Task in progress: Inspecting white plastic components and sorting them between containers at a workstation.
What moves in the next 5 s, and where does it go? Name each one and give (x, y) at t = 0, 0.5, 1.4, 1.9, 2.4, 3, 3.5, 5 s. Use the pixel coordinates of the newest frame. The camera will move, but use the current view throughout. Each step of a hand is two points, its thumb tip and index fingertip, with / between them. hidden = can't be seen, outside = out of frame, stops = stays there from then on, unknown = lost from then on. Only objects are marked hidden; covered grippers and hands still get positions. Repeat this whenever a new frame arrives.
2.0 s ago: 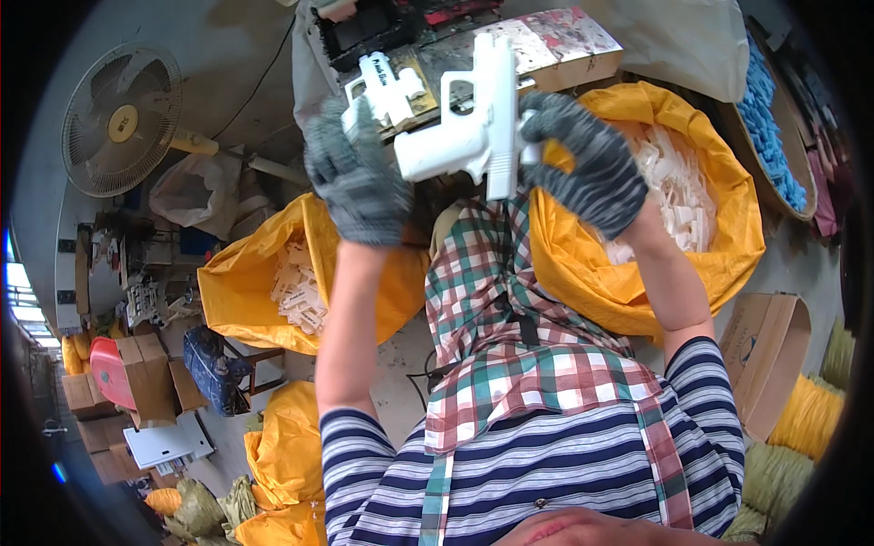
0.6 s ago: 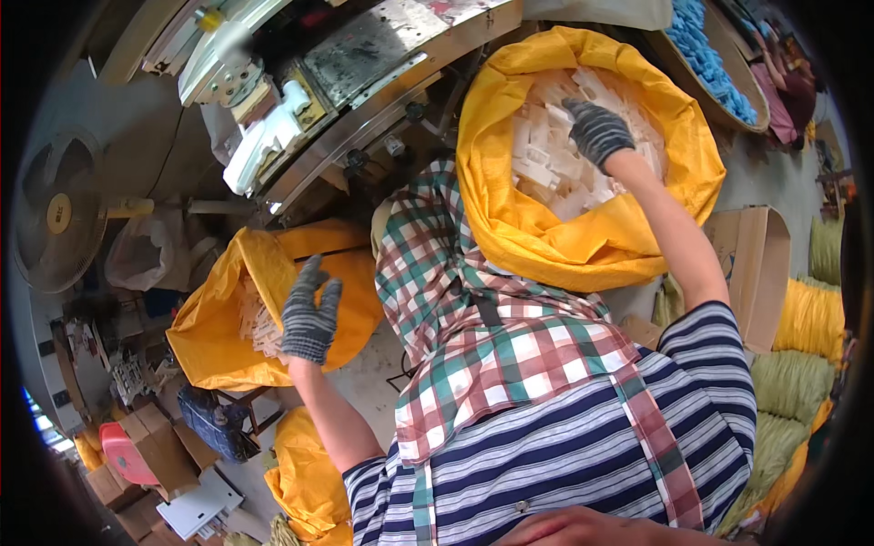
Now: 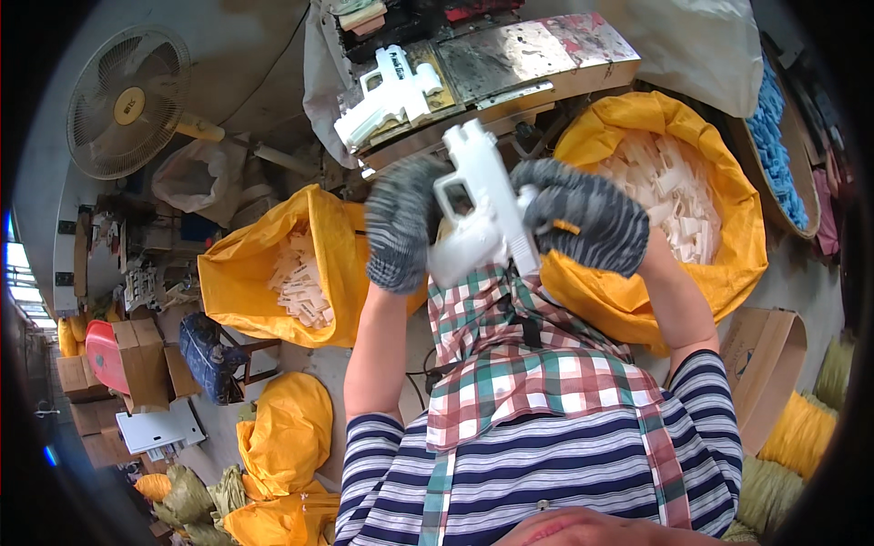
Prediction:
white plastic toy pistol: (485, 212) (464, 129) (392, 96) (392, 96) (392, 96) (287, 211) hidden hidden
white plastic toy pistol: hidden hidden hidden (507, 270) (505, 184) (457, 118) (394, 92) (386, 87)
left hand: (424, 174)/(436, 162) (366, 156)/(346, 120) (393, 254)/(380, 229) (487, 261)/(494, 231) (398, 145)/(362, 103) (298, 255)/(261, 234) (357, 268)/(336, 241) (365, 127)/(346, 83)
right hand: (543, 232)/(531, 215) (521, 165)/(507, 112) (599, 231)/(607, 192) (548, 239)/(526, 215) (545, 218)/(548, 185) (502, 131)/(484, 103) (563, 131)/(555, 110) (541, 200)/(536, 144)

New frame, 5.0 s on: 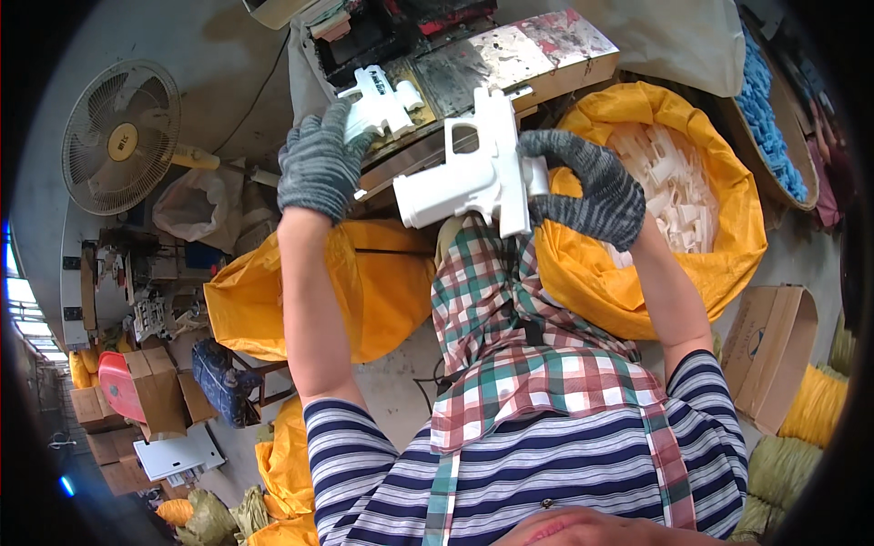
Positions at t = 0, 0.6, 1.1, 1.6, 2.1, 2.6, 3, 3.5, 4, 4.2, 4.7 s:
white plastic toy pistol: (482, 172) (392, 110) (392, 110) (392, 110) (392, 110) (297, 212) hidden hidden hidden hidden hidden
white plastic toy pistol: hidden hidden hidden (472, 241) (520, 189) (410, 126) (385, 114) (385, 114) (385, 114) (385, 114) (379, 105)
white plastic toy pistol: hidden hidden hidden hidden hidden hidden hidden hidden (499, 197) (490, 224) (474, 173)
left hand: (360, 146)/(339, 103) (324, 296)/(301, 277) (357, 284)/(346, 260) (444, 240)/(448, 221) (360, 145)/(332, 119) (315, 250)/(276, 238) (345, 298)/(327, 279) (431, 278)/(419, 247) (480, 223)/(485, 219) (458, 234)/(469, 236) (365, 146)/(343, 112)
right hand: (535, 205)/(526, 151) (476, 131)/(460, 104) (686, 191)/(700, 166) (516, 250)/(508, 189) (569, 213)/(566, 178) (454, 116)/(435, 102) (541, 124)/(527, 112) (611, 207)/(615, 176) (548, 214)/(534, 163) (542, 244)/(525, 222) (529, 210)/(514, 154)

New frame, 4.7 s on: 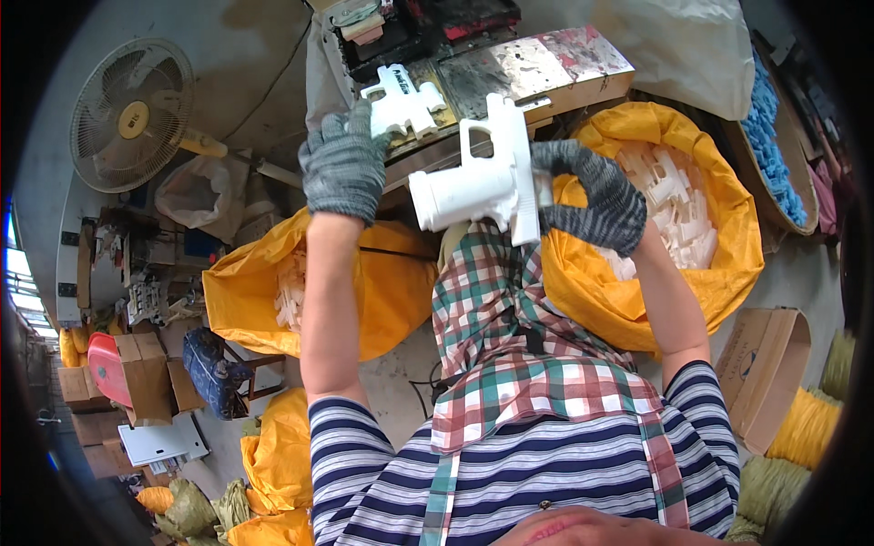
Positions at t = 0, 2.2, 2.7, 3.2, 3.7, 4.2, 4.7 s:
white plastic toy pistol: (492, 179) (409, 102) (288, 253) hidden hidden hidden hidden
white plastic toy pistol: hidden (514, 182) (410, 116) (397, 108) stops
left hand: (382, 143)/(363, 107) (394, 140)/(374, 104) (297, 279)/(259, 259) (382, 164)/(346, 132) (355, 194)/(320, 171) (390, 242)/(365, 211) (505, 243)/(502, 175)
right hand: (543, 219)/(533, 164) (569, 219)/(568, 162) (451, 114)/(426, 90) (451, 96)/(426, 71) (536, 131)/(523, 110) (628, 248)/(620, 227) (568, 223)/(554, 187)

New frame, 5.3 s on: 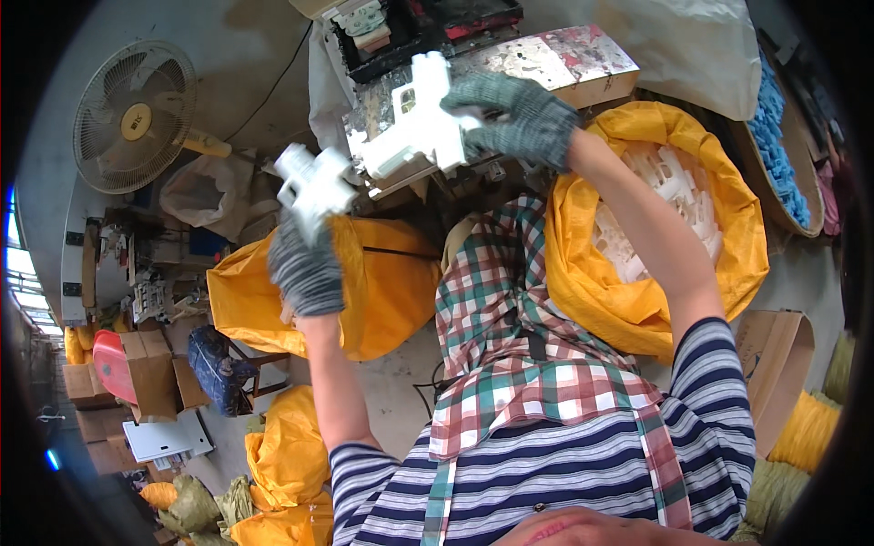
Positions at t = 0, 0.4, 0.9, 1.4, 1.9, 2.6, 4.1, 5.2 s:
white plastic toy pistol: (423, 126) (410, 111) (410, 111) (410, 111) (410, 111) (297, 260) hidden hidden
white plastic toy pistol: hidden hidden hidden (523, 232) (507, 189) (415, 112) (410, 113) hidden
white plastic toy pistol: hidden hidden hidden hidden hidden hidden (512, 214) (416, 107)
left hand: (340, 215)/(303, 193) (332, 282)/(309, 260) (429, 267)/(418, 238) (533, 257)/(531, 224) (416, 159)/(413, 135) (303, 284)/(270, 267) (441, 195)/(448, 185) (367, 277)/(359, 253)
right hand: (481, 127)/(463, 96) (540, 126)/(525, 105) (613, 242)/(619, 212) (558, 277)/(538, 255) (558, 217)/(546, 177) (457, 95)/(431, 78) (557, 234)/(551, 215) (589, 225)/(581, 211)

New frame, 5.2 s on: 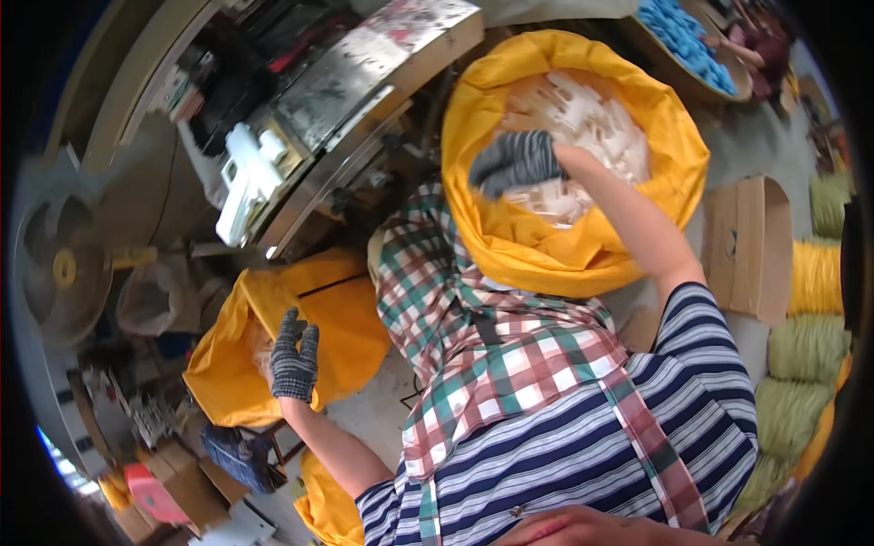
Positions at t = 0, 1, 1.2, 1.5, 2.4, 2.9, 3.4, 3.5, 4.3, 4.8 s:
white plastic toy pistol: hidden (416, 226) (405, 258) (386, 200) (260, 171) (260, 171) (260, 171) (260, 171) (237, 202) hidden
white plastic toy pistol: hidden hidden hidden hidden hidden hidden (401, 245) (377, 263) (289, 182) (256, 174)
left hand: (309, 332)/(294, 313) (418, 251)/(420, 235) (380, 269)/(385, 258) (278, 229)/(256, 209) (278, 345)/(242, 336) (322, 312)/(302, 293) (380, 248)/(385, 224) (337, 253)/(350, 234) (264, 252)/(228, 237) (295, 347)/(272, 333)
right hand: (489, 193)/(477, 182) (453, 242)/(434, 192) (469, 268)/(421, 233) (463, 218)/(438, 174) (352, 156)/(330, 140) (558, 139)/(578, 107) (422, 278)/(418, 233) (415, 272)/(407, 244) (351, 159)/(323, 138) (433, 139)/(420, 130)

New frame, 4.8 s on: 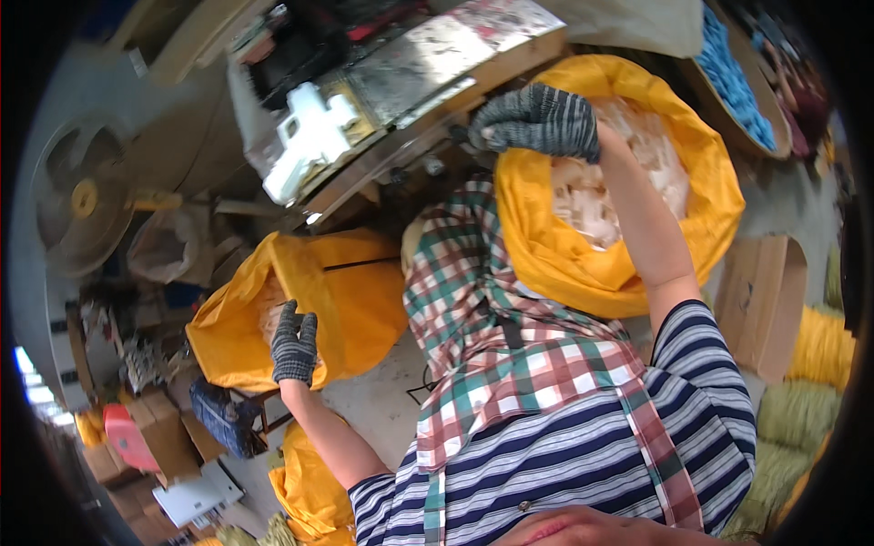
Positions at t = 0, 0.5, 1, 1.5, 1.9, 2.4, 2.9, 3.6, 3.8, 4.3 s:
white plastic toy pistol: (309, 138) (309, 138) (309, 138) (309, 138) (294, 150) hidden hidden hidden hidden hidden
white plastic toy pistol: hidden hidden (444, 239) (447, 215) (377, 161) (315, 134) (315, 134) (315, 134) (315, 134) (246, 245)
white plastic toy pistol: hidden hidden hidden hidden hidden hidden (573, 148) (418, 178) (429, 177) (339, 139)
left hand: (310, 320)/(288, 302) (371, 301)/(356, 272) (414, 238)/(425, 221) (296, 179)/(274, 161) (303, 194)/(275, 180) (303, 312)/(276, 300) (385, 280)/(371, 250) (348, 219)/(359, 195) (295, 175)/(256, 161) (273, 278)/(233, 271)
right hand: (492, 137)/(480, 125) (596, 150)/(594, 120) (489, 279)/(485, 220) (505, 232)/(488, 199) (443, 175)/(414, 125) (458, 131)/(441, 113) (573, 160)/(579, 155) (475, 213)/(460, 180) (488, 205)/(474, 157) (388, 142)/(358, 110)

